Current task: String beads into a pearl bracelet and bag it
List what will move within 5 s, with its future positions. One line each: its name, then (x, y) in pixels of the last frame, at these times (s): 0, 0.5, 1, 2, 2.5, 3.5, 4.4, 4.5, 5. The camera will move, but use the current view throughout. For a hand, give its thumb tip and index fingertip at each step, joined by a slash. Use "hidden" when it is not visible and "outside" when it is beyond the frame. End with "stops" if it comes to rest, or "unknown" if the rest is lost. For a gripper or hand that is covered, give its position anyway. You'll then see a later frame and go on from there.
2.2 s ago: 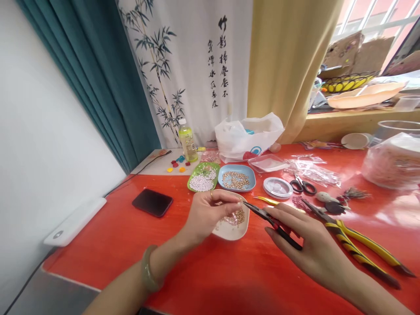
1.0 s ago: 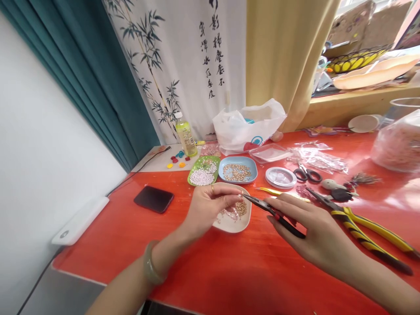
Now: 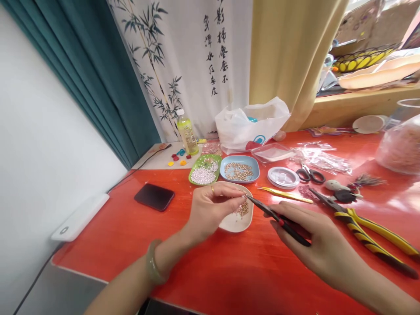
right hand: (276, 221)/(263, 217) (272, 220)/(261, 215) (274, 219)/(262, 208) (276, 219)/(260, 209) (276, 219)/(259, 211) (277, 218)/(263, 203) (277, 219)/(260, 204) stops

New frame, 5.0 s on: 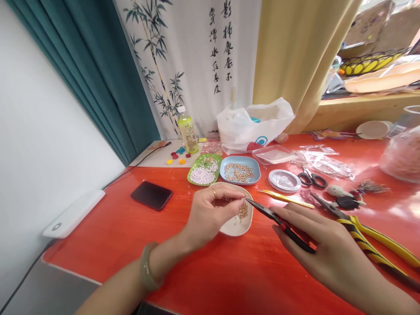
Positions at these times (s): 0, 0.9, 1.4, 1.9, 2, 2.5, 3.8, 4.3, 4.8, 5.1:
black-handled needle-nose pliers: (283, 224) (280, 227) (285, 227) (289, 227) (290, 227) (285, 234) stops
pearl bracelet: (238, 204) (242, 211) (238, 218) (236, 222) (236, 223) (241, 217) (316, 180) (314, 160) (312, 140) (309, 168)
small clear plastic bag: hidden hidden hidden hidden hidden hidden hidden hidden (278, 152) (259, 163)
left hand: (241, 202)/(246, 199) (246, 205)/(244, 202) (248, 208)/(245, 204) (251, 213)/(246, 208) (252, 213)/(247, 208) (251, 205)/(246, 200) (260, 226)/(267, 226) (261, 229)/(271, 230) (258, 221)/(264, 220) (226, 176)/(248, 190)
right hand: (281, 225)/(261, 209) (278, 228)/(266, 219) (286, 224)/(271, 213) (294, 225)/(277, 217) (295, 225)/(277, 217) (284, 246)/(277, 229) (298, 158)/(296, 168) (277, 161)/(276, 166) (288, 145)/(290, 148) (281, 173)/(284, 178)

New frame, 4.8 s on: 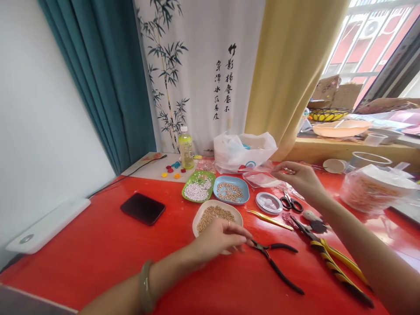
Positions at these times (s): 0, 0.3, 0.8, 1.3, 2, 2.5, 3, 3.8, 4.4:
pearl bracelet: (289, 171) (287, 195) (266, 206) (283, 207) (254, 219) (246, 225) (244, 222) (236, 217) (234, 220)
small clear plastic bag: (264, 178) (250, 186) (243, 226) (228, 217) (237, 227) (229, 215) (227, 211) (230, 218) (231, 220)
left hand: (248, 238)/(252, 238) (223, 196)/(240, 209) (243, 227)/(244, 233) (240, 227)/(239, 232) (251, 242)/(249, 242) (247, 235)/(246, 231) (246, 233)/(245, 225) (243, 231)/(244, 229) (243, 227)/(244, 227)
right hand: (272, 173)/(274, 176) (267, 197)/(269, 201) (252, 211)/(250, 215) (263, 179)/(252, 184) (240, 201)/(232, 200) (250, 204)/(237, 205) (255, 197)/(246, 197) (241, 205)/(240, 199) (246, 217)/(235, 212)

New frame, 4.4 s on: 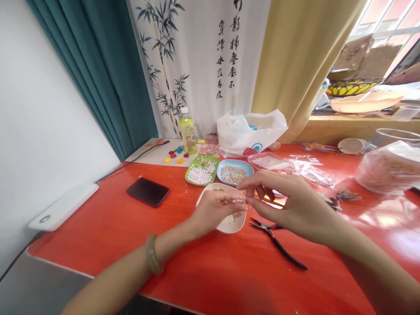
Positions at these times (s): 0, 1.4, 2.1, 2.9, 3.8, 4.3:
pearl bracelet: (239, 201) (247, 200) (244, 202) (240, 185) (232, 180) (235, 185)
small clear plastic bag: (235, 201) (235, 198) (236, 202) (236, 194) (231, 189) (232, 192)
left hand: (248, 208)/(248, 208) (246, 212)/(247, 191) (244, 208)/(246, 193) (244, 208)/(244, 190) (234, 190)/(234, 180) (241, 198)/(242, 189)
right hand: (251, 197)/(240, 193) (253, 181)/(245, 181) (251, 192)/(247, 194) (255, 177)/(256, 179) (247, 186)/(261, 194) (253, 177)/(251, 180)

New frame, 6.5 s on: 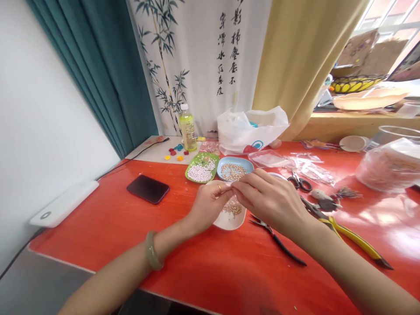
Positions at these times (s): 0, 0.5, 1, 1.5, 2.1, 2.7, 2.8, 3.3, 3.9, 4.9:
pearl bracelet: (231, 203) (228, 203) (223, 200) (225, 200) (225, 192) (227, 203) (231, 209) (252, 249) (244, 252) (245, 261)
small clear plastic bag: (231, 203) (230, 201) (223, 198) (225, 199) (225, 191) (227, 201) (231, 207) (255, 258) (244, 267) (245, 276)
thin clear peel-off strip: hidden (253, 149) (243, 159) (235, 167) (269, 113) hidden hidden hidden hidden hidden
left hand: (235, 191)/(243, 193) (231, 182)/(236, 182) (226, 180)/(233, 185) (225, 176)/(229, 173) (223, 173)/(229, 173) (229, 178)/(232, 173) (234, 186)/(237, 178) (250, 233)/(253, 219) (230, 294)/(239, 285) (225, 298)/(235, 289)
right hand: (240, 187)/(238, 190) (260, 150)/(256, 153) (228, 176)/(226, 179) (244, 154)/(242, 156) (269, 108)/(273, 110) (281, 123)/(279, 117) (270, 153)/(259, 141) (283, 258)/(276, 261) (276, 294)/(258, 283) (287, 304)/(263, 293)

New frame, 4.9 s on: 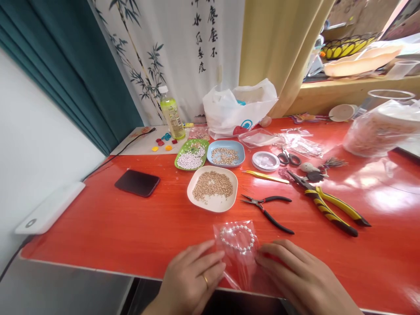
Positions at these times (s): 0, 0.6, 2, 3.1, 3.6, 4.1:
small clear plastic bag: (237, 252) (238, 250) (238, 242) (241, 251) hidden hidden
left hand: (219, 274)/(228, 264) (216, 271)/(223, 270) (217, 256)/(218, 265) unknown
right hand: (275, 271)/(255, 264) (270, 266)/(260, 264) (264, 250)/(268, 261) (256, 238)/(250, 232) (314, 179)/(306, 180) (277, 149)/(274, 153)

